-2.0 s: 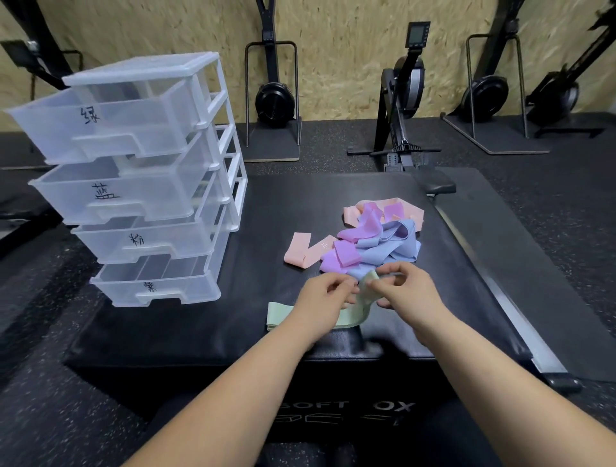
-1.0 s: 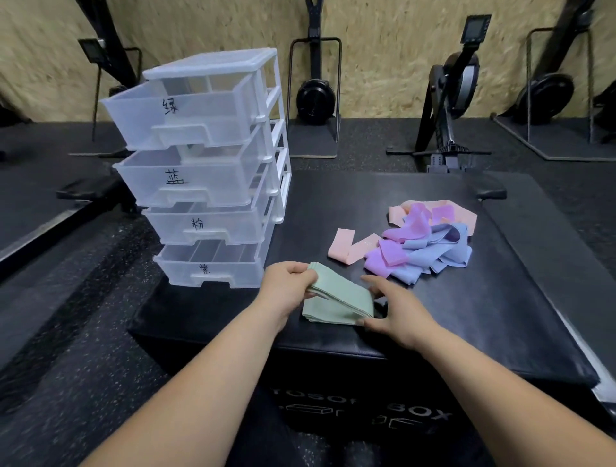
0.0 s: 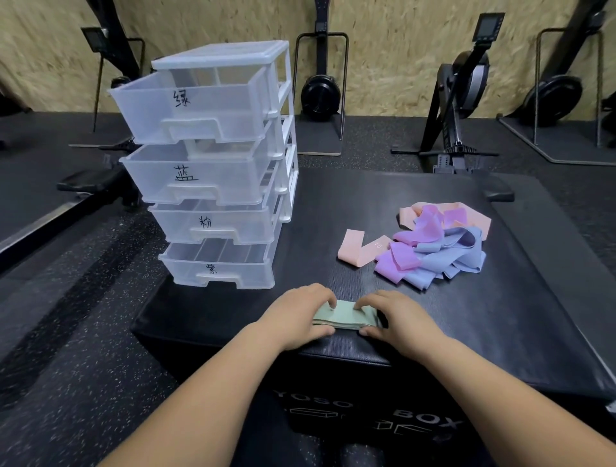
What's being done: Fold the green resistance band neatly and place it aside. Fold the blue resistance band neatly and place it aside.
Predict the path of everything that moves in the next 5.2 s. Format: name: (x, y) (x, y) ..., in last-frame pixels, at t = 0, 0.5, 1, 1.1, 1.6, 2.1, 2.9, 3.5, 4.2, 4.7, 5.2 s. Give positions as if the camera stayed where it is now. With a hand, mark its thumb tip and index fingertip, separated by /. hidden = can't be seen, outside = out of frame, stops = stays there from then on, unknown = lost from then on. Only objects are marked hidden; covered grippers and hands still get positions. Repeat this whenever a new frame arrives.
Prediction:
green resistance band bundle: (344, 315) (344, 315) (346, 314) (345, 315) (330, 288) (327, 250) (318, 238) (317, 222) (317, 231) stops
left hand: (333, 327)/(333, 307) (329, 325)/(330, 305) (328, 325)/(329, 306) (327, 323)/(328, 306) (322, 290)/(317, 283) (320, 243)/(311, 238) (311, 226)/(309, 219) (328, 234)/(322, 221) (371, 300)/(369, 277) (373, 279)/(367, 257) (384, 285)/(383, 266)
right hand: (359, 333)/(357, 308) (359, 330)/(356, 309) (358, 314)/(375, 313) (359, 317)/(378, 323) (349, 277)/(342, 264) (331, 226)/(333, 210) (319, 214)/(319, 208) (362, 224)/(359, 216) (413, 305)/(412, 278) (412, 285)/(414, 263) (441, 281)/(440, 265)

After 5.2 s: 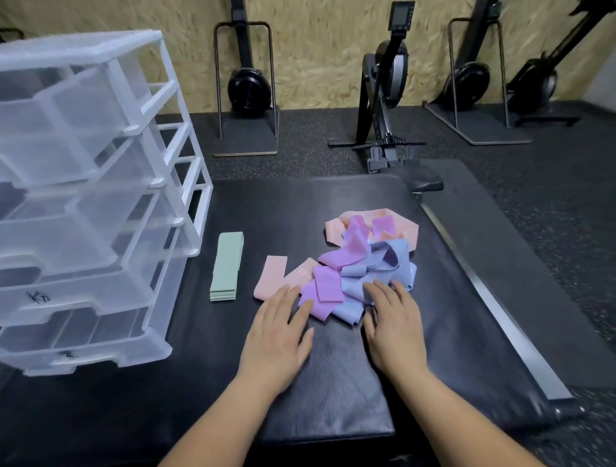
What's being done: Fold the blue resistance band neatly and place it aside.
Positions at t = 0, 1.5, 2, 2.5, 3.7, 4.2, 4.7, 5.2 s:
blue resistance band: hidden (431, 391) (419, 368) outside outside outside (341, 465) (341, 465)
left hand: (307, 328)/(305, 302) (359, 260)/(349, 211) (329, 226)/(333, 210) (325, 257)/(329, 255) (245, 387)/(244, 375) (250, 384)/(253, 363) (312, 360)/(310, 336) (327, 349)/(313, 328)
right hand: (371, 311)/(368, 291) (398, 213)/(390, 218) (414, 237)/(411, 243) (341, 275)/(342, 253) (408, 358)/(421, 369) (410, 373)/(419, 357) (403, 333)/(414, 305) (396, 296)/(403, 270)

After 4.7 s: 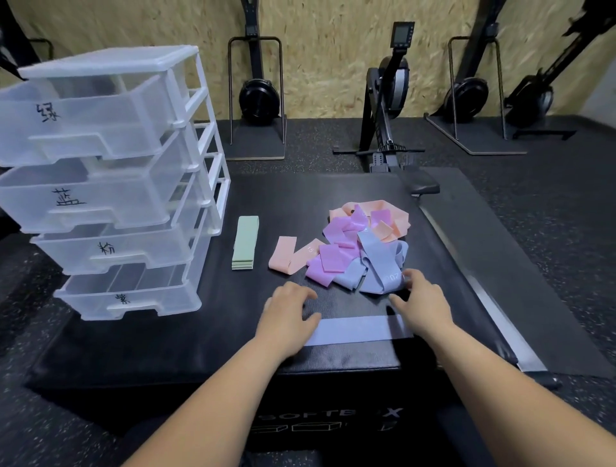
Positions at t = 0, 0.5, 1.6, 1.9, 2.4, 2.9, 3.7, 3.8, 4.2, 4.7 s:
blue resistance band: (381, 263) (380, 262) (329, 272) (312, 278) (317, 269) (324, 289) (332, 332) stops
left hand: (318, 312)/(316, 295) (330, 305)/(319, 291) (308, 274)/(319, 266) (302, 276)/(303, 270) (267, 257)/(266, 255) (261, 282)/(257, 280) (268, 328)/(269, 321) (266, 328)/(267, 319) (274, 351)/(274, 324) (272, 351)/(274, 327)
right hand: (393, 296)/(403, 275) (387, 262)/(393, 242) (335, 275)/(329, 256) (315, 279)/(320, 272) (360, 274)/(363, 269) (386, 285)/(389, 285) (390, 324)/(394, 309) (390, 326)/(394, 313) (398, 336)/(396, 317) (402, 344)/(392, 326)

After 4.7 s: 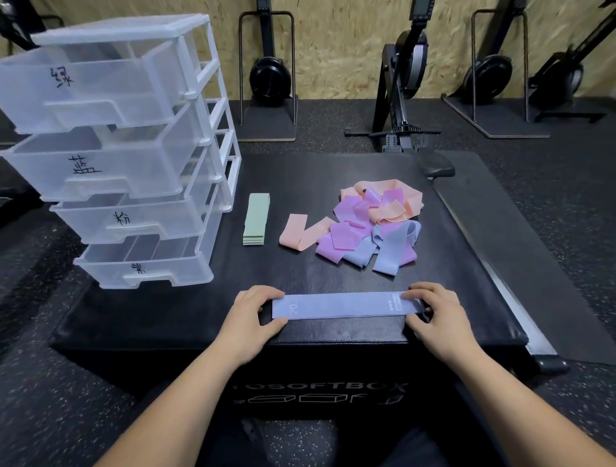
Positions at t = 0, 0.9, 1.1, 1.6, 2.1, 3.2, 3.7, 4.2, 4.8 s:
blue resistance band: (391, 250) (391, 250) (396, 237) (391, 223) (375, 213) (362, 213) (341, 210) (346, 264) (344, 303)
left hand: (283, 322)/(284, 298) (334, 281)/(333, 261) (340, 281)/(335, 264) (374, 230)/(373, 211) (359, 209)/(358, 209) (337, 168)/(337, 167) (335, 234)/(334, 226) (288, 281)/(289, 270) (281, 301)/(282, 286)
right hand: (411, 319)/(402, 302) (386, 273)/(386, 259) (395, 269)/(391, 270) (390, 223)/(384, 221) (379, 236)/(379, 224) (362, 169)/(364, 168) (358, 168)/(367, 177) (403, 248)/(406, 257) (407, 297)/(411, 276)

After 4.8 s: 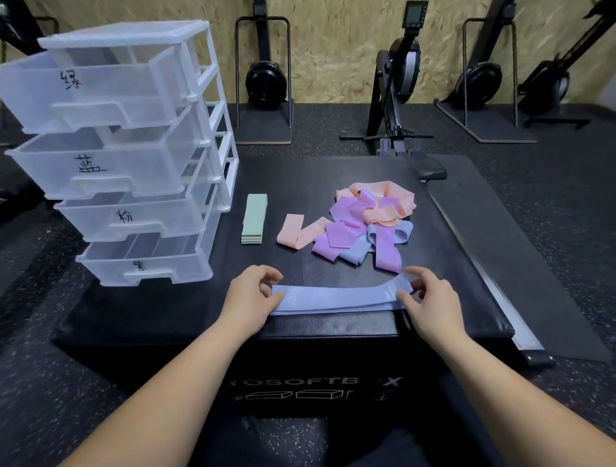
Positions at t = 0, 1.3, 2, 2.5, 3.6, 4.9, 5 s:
blue resistance band: (356, 251) (356, 251) (356, 251) (355, 244) (345, 216) (332, 248) (330, 248)
left hand: (280, 296)/(281, 282) (279, 316)/(278, 293) (331, 277)/(330, 249) (343, 271)/(341, 243) (340, 208)/(334, 206) (325, 213)/(324, 213) (319, 216)/(318, 215)
right hand: (400, 292)/(404, 272) (405, 313)/(403, 292) (382, 260)/(380, 246) (356, 248)/(363, 256) (342, 200)/(341, 211) (336, 220)/(340, 204) (338, 219)/(341, 216)

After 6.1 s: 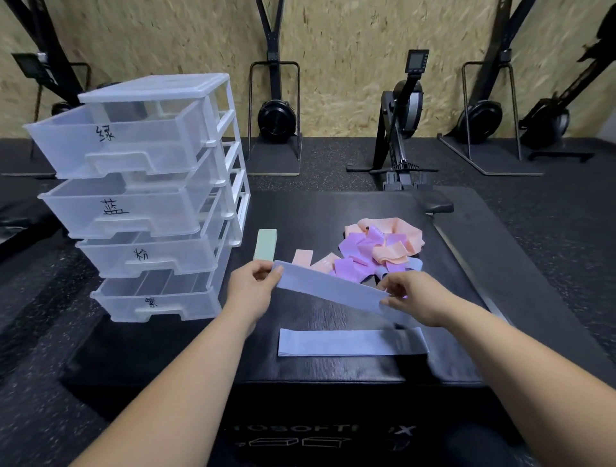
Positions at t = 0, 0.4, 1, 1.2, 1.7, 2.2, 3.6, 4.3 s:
blue resistance band: (335, 289) (346, 303) (351, 336) (351, 342) (352, 342) (352, 342) (367, 341) (367, 341)
blue resistance band: (411, 265) (411, 265) (411, 265) (411, 265) (411, 265) (411, 265) (419, 233) (390, 232)
left hand: (279, 267)/(279, 267) (279, 290)/(277, 289) (284, 328)/(283, 323) (285, 335)/(286, 329) (288, 358)/(286, 325) (287, 357)/(285, 331) (359, 300)/(356, 269) (374, 217)/(374, 213)
right hand: (386, 304)/(384, 297) (414, 306)/(407, 294) (414, 330)/(414, 310) (413, 339)/(411, 320) (405, 360)/(406, 329) (407, 359)/(404, 335) (437, 227)/(429, 224) (398, 221)/(399, 212)

